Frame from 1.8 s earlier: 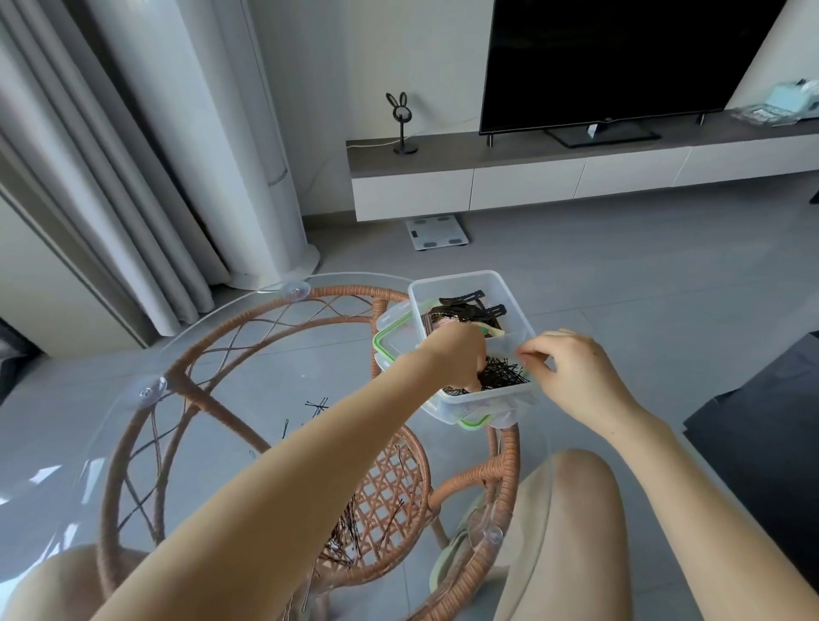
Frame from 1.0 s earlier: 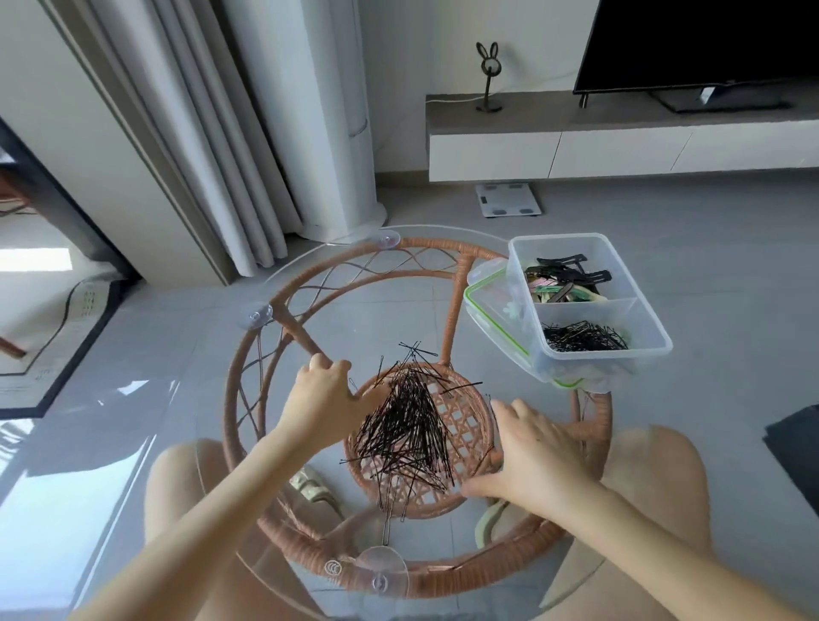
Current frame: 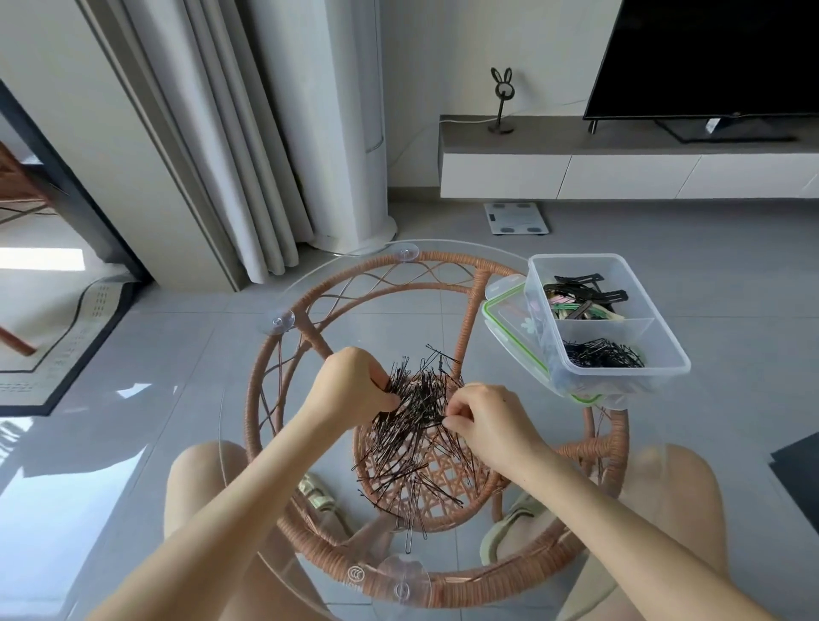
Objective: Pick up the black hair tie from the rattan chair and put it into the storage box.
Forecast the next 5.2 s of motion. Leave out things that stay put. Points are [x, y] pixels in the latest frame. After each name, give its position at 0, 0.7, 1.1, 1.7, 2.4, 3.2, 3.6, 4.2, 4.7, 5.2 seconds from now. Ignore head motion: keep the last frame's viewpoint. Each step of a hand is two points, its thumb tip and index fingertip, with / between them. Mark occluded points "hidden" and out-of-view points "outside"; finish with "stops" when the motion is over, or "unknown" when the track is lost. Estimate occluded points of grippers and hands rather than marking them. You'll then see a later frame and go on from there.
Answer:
pile of black hairpins: [413, 420] [412, 422] [412, 422] [412, 422] [412, 422] [426, 450] [425, 428] [419, 420] [419, 414] [419, 422]
bunch of black hairpins: [398, 384] [426, 332] [579, 302] [620, 351] hidden hidden hidden hidden hidden hidden
bunch of black hairpins: hidden hidden hidden hidden hidden hidden hidden hidden [395, 418] [397, 379]
bunch of black hairpins: hidden hidden hidden hidden hidden hidden hidden hidden [444, 421] [487, 371]
left hand: [398, 394]/[386, 393] [436, 342]/[431, 333] [597, 290]/[577, 287] [594, 343]/[605, 341] [404, 352]/[408, 342] [432, 541]/[411, 425] [423, 436]/[419, 385] [413, 443]/[382, 408] [400, 425]/[387, 413] [392, 386]/[386, 383]
right hand: [441, 412]/[445, 415] [615, 326]/[619, 328] [636, 323]/[628, 332] [675, 314]/[661, 312] [465, 368]/[469, 345] [450, 531]/[475, 401] [414, 451]/[420, 380] [428, 447]/[446, 412] [451, 417]/[457, 420] [499, 380]/[506, 382]

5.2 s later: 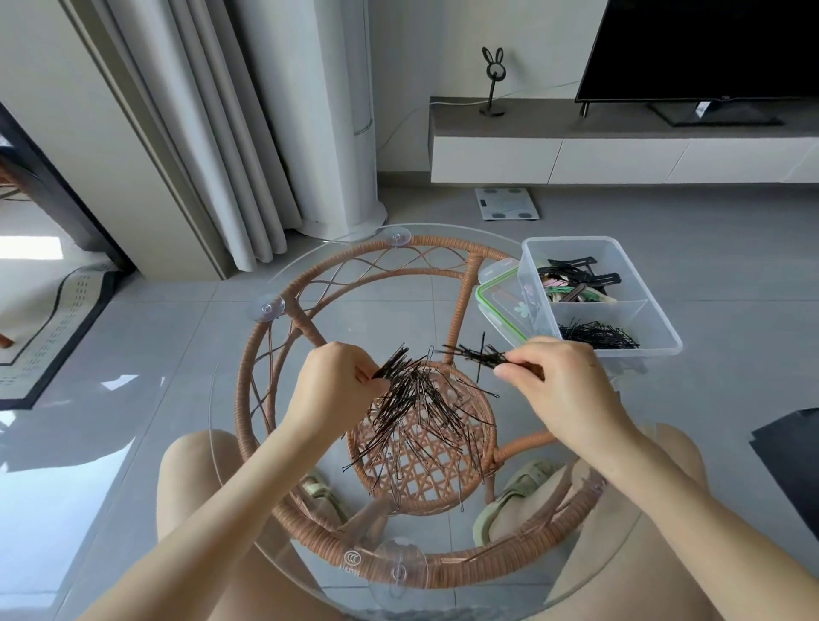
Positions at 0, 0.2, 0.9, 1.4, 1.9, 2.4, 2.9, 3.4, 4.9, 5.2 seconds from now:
pile of black hairpins: [412, 407] [412, 407] [412, 407] [412, 407] [412, 407] [415, 413] [427, 402] [426, 416] stops
bunch of black hairpins: [390, 365] [401, 339] [556, 285] [620, 325] hidden hidden hidden hidden hidden hidden
bunch of black hairpins: [482, 356] [537, 318] [587, 330] hidden hidden hidden hidden hidden hidden hidden
bunch of black hairpins: hidden hidden hidden hidden hidden hidden hidden hidden [394, 358] [434, 326]
bunch of black hairpins: hidden hidden hidden hidden hidden hidden hidden hidden [544, 318] [597, 299]
left hand: [386, 372]/[380, 370] [396, 348]/[391, 348] [551, 288]/[547, 289] [604, 332]/[603, 322] [573, 272]/[558, 289] [419, 489]/[387, 387] [394, 356]/[377, 334] [390, 351]/[394, 345] [394, 367]/[384, 373] [438, 335]/[429, 344]
right hand: [494, 365]/[501, 367] [554, 328]/[556, 330] [596, 331]/[597, 320] [704, 308]/[663, 294] [587, 354]/[586, 314] [420, 473]/[454, 360] [432, 328]/[435, 307] [454, 366]/[450, 341] [549, 336]/[551, 323] [614, 317]/[611, 301]

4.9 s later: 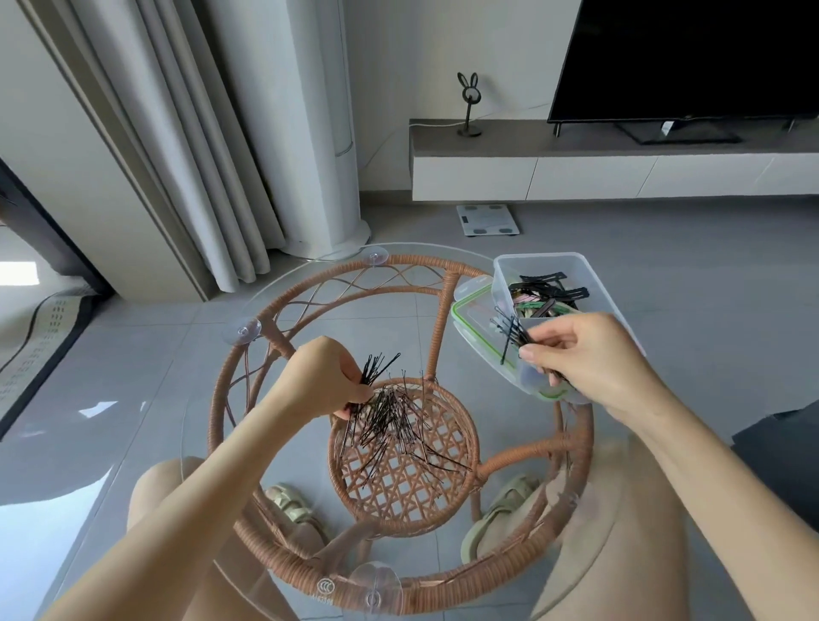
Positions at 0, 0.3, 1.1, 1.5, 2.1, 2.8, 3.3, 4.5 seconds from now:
pile of black hairpins: [388, 425] [388, 425] [388, 425] [388, 425] [388, 425] [393, 414] [419, 426] [412, 430]
bunch of black hairpins: [370, 376] [408, 344] [593, 333] hidden hidden hidden hidden hidden
bunch of black hairpins: [514, 333] [567, 313] hidden hidden hidden hidden hidden hidden
left hand: [370, 386]/[360, 392] [412, 353]/[404, 361] [586, 333]/[566, 328] [567, 329]/[561, 322] [366, 380]/[365, 364] [371, 389]/[354, 383] [432, 436]/[405, 390] [404, 406]/[396, 405]
right hand: [519, 350]/[521, 338] [584, 330]/[580, 314] [667, 324]/[650, 318] [635, 320]/[628, 326] [451, 404]/[466, 380] [427, 351]/[412, 327] [455, 408]/[393, 384] [431, 412]/[432, 412]

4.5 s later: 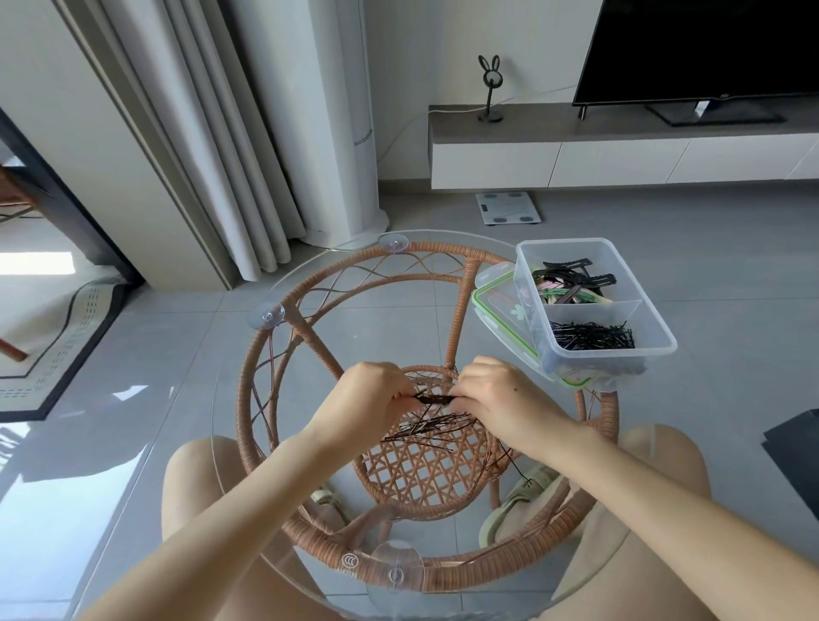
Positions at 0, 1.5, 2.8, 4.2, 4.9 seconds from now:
pile of black hairpins: [431, 416] [479, 427] [425, 422] [434, 435] [399, 447]
left hand: [423, 392]/[416, 391] [603, 329]/[598, 314] [433, 440]/[389, 410] [429, 441]/[409, 416] [406, 461]/[394, 416]
right hand: [450, 398]/[451, 399] [632, 333]/[624, 333] [487, 396]/[474, 362] [449, 455]/[430, 417] [432, 425]/[428, 426]

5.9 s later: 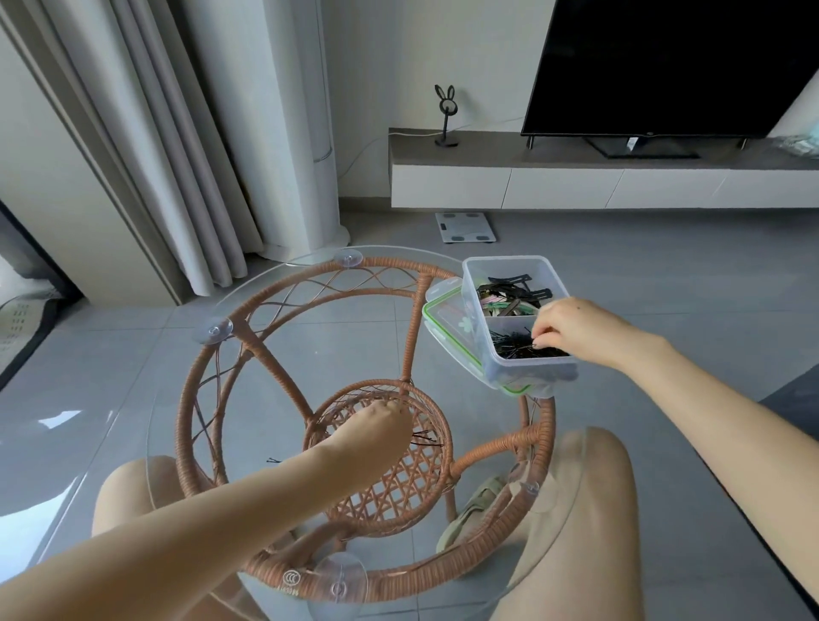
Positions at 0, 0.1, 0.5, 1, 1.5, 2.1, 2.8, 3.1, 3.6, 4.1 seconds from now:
pile of black hairpins: [331, 462] [330, 462] [324, 465] [324, 465] [324, 465] [293, 471] [326, 462] [408, 385] [530, 338] hidden
left hand: [386, 423]/[398, 416] [384, 423]/[399, 417] [451, 328]/[439, 340] [541, 327]/[534, 326] [431, 368]/[418, 366] [306, 478]/[306, 430] [305, 436]/[318, 412] [310, 426]/[323, 421] [470, 303]/[479, 312] [440, 304]/[447, 306]
right hand: [533, 341]/[541, 344] [530, 338]/[533, 340] [574, 324]/[562, 324] [594, 329]/[589, 337] [452, 431]/[453, 403] [307, 454]/[322, 435] [361, 451]/[341, 448] [420, 382]/[426, 392] [537, 328]/[548, 338] [442, 414]/[452, 409]

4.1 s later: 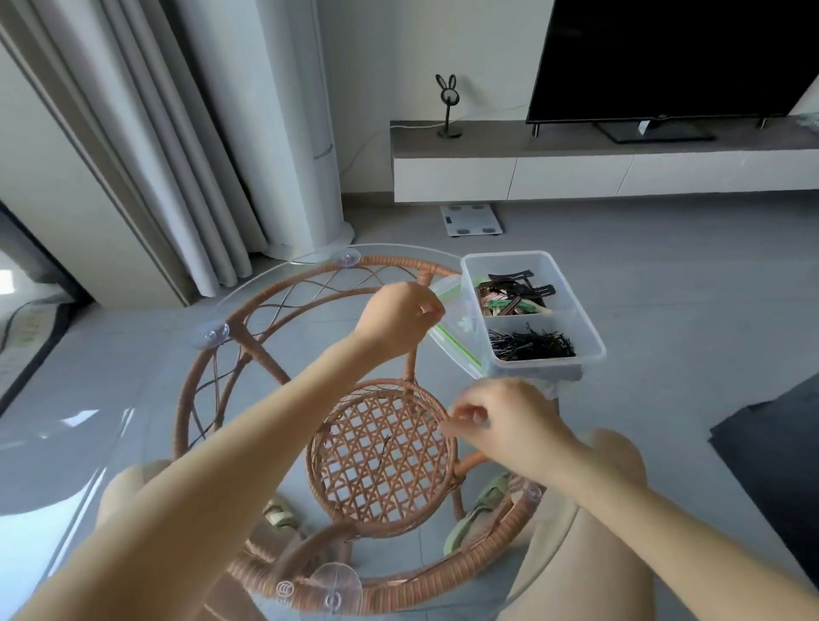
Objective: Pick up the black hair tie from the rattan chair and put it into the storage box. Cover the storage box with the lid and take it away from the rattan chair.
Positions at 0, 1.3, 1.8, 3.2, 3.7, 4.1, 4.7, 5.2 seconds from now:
clear plastic storage box: [527, 318] [523, 319] [396, 339] [362, 398] [362, 398] [362, 398] [361, 397] [336, 426]
green-rimmed lid with flower print: [468, 333] [468, 333] [510, 338] [363, 383] [361, 377] [352, 380] [351, 379] [330, 417]
left hand: [435, 306]/[442, 308] [477, 340]/[480, 346] [314, 325]/[331, 311] [267, 388]/[252, 392] [261, 386]/[254, 390] [260, 374]/[220, 362] [265, 370]/[251, 419] [269, 315]/[243, 320]
right hand: [435, 424]/[447, 417] [581, 319]/[588, 305] [511, 339]/[516, 329] [387, 299]/[397, 318] [378, 296]/[379, 305] [416, 346]/[463, 338] [416, 341]/[453, 367] [380, 371]/[428, 386]

